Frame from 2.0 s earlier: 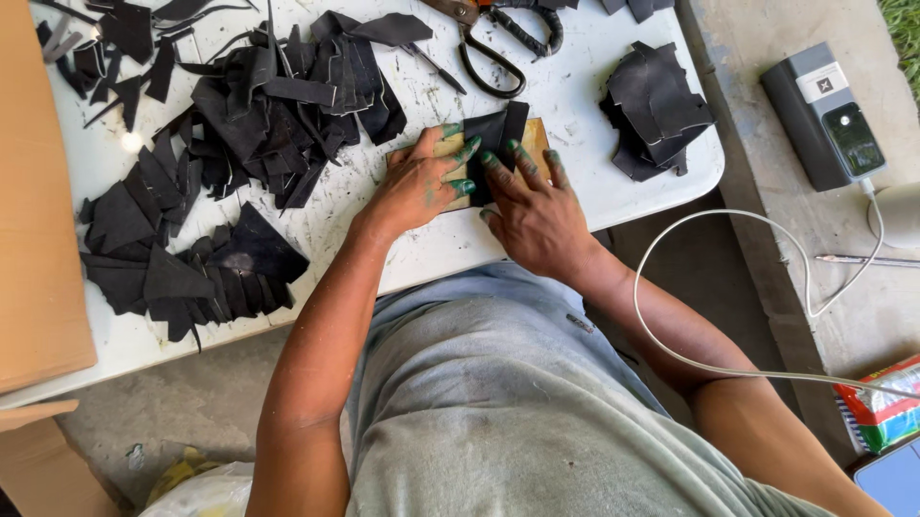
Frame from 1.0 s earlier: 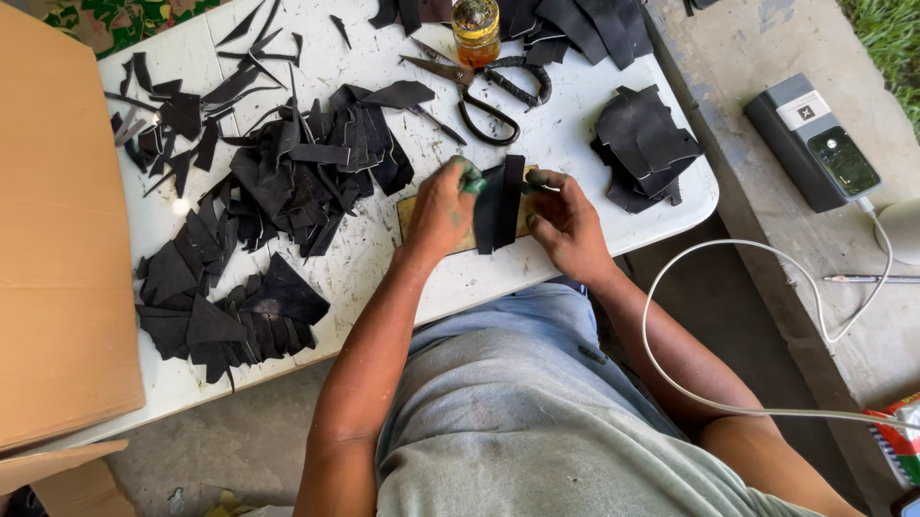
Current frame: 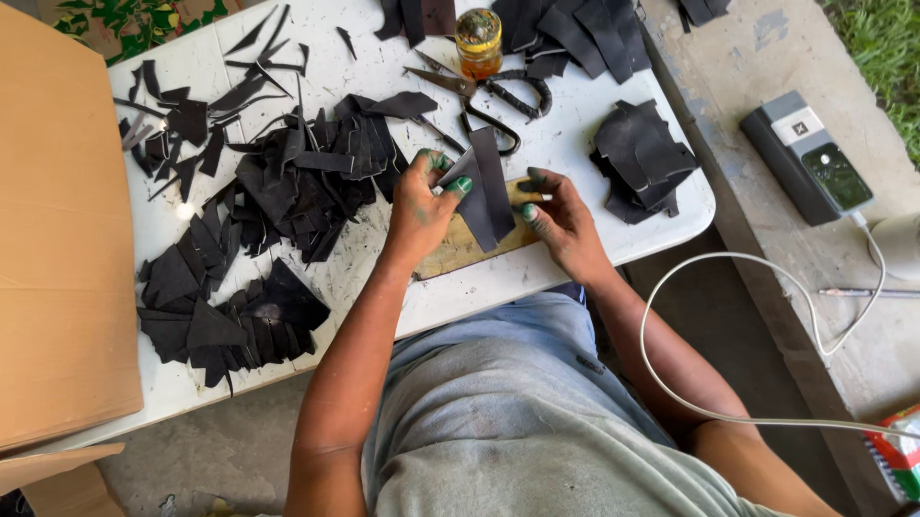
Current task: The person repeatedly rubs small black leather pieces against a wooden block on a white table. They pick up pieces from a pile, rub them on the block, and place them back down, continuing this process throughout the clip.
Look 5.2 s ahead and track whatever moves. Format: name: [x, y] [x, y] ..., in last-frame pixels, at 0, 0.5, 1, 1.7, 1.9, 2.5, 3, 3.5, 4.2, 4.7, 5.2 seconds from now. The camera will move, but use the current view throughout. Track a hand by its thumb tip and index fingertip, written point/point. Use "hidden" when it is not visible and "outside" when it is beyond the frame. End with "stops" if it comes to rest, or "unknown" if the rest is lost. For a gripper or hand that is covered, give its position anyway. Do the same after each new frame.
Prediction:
black leather piece with a straight strip edge: [482, 187] [498, 178] [506, 183] [631, 145] stops
narrow black leather strip: hidden hidden hidden hidden hidden hidden hidden [442, 189] [440, 217] [460, 236] [453, 225]
tapered black leather scrap: hidden hidden hidden hidden hidden [413, 157] [423, 155] [472, 221] [572, 282] [499, 186] [502, 198]
left hand: [471, 180]/[460, 162] [493, 202]/[484, 179] [472, 182]/[477, 171] [388, 232]/[385, 211] [344, 204]/[330, 172] [374, 158]/[363, 152] [378, 185]/[370, 127] [436, 196]/[438, 185] [435, 203]/[424, 197] [457, 236]/[446, 191] [453, 235]/[435, 183]
right hand: [525, 210]/[530, 173] [520, 208]/[523, 177] [554, 211]/[555, 171] [557, 184]/[560, 165] [447, 187]/[441, 170] [430, 167]/[438, 151] [446, 173]/[452, 153] [501, 212]/[499, 181] [593, 291]/[568, 274] [519, 197]/[512, 177] [512, 214]/[492, 167]

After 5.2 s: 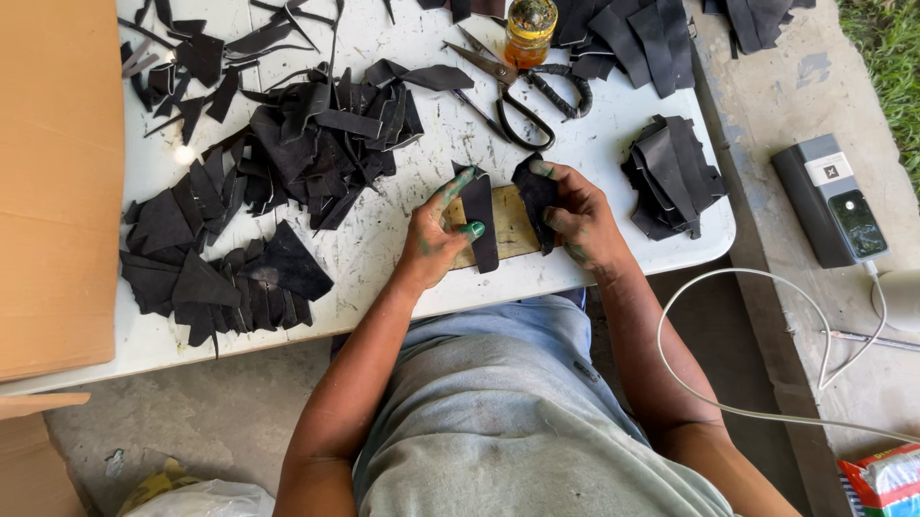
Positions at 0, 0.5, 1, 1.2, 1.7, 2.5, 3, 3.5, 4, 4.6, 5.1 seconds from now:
narrow black leather strip: [480, 221] [460, 154] [420, 162] stops
tapered black leather scrap: [538, 201] [526, 201] [413, 215] [240, 218] [141, 172] [309, 99] [360, 112] [380, 101] [475, 174] [410, 257] [333, 233]
triangular black leather scrap: hidden hidden hidden hidden hidden [425, 131] [486, 60] [546, 140] [543, 171] [524, 154] [517, 152]
left hand: [482, 232]/[470, 175] [450, 175]/[467, 154] [457, 220]/[464, 219] [333, 220]/[322, 210] [306, 178]/[289, 147] [407, 123]/[356, 85] [392, 150]/[367, 87] [398, 146]/[393, 93] [439, 213]/[429, 165] [392, 225]/[390, 201] [375, 167]/[370, 136]
right hand: [545, 218]/[532, 168] [551, 204]/[545, 187] [471, 231]/[477, 206] [434, 161]/[447, 146] [413, 131]/[416, 137] [433, 121]/[430, 127] [503, 90]/[507, 96] [533, 197]/[520, 139] [561, 181]/[555, 162] [535, 149]/[537, 127] [527, 141]/[524, 126]

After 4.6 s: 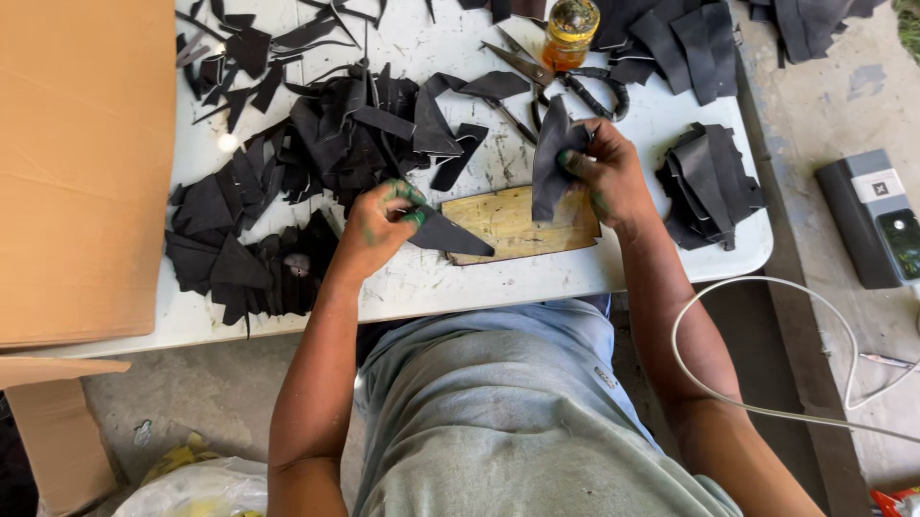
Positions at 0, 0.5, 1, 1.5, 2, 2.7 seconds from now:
tapered black leather scrap: [447, 234] [378, 206] stops
triangular black leather scrap: [552, 158] [544, 155] [533, 196] [539, 198] [538, 199] [532, 203]
left hand: [419, 218]/[418, 196] [407, 162]/[404, 131] [413, 154]/[416, 144] [470, 181]/[478, 153] [293, 156]/[273, 120] [377, 106]/[371, 92]
right hand: [563, 153]/[567, 132] [555, 146]/[553, 130] [535, 177]/[512, 146] [539, 181]/[512, 154] [538, 181]/[512, 157] [534, 189]/[508, 165]

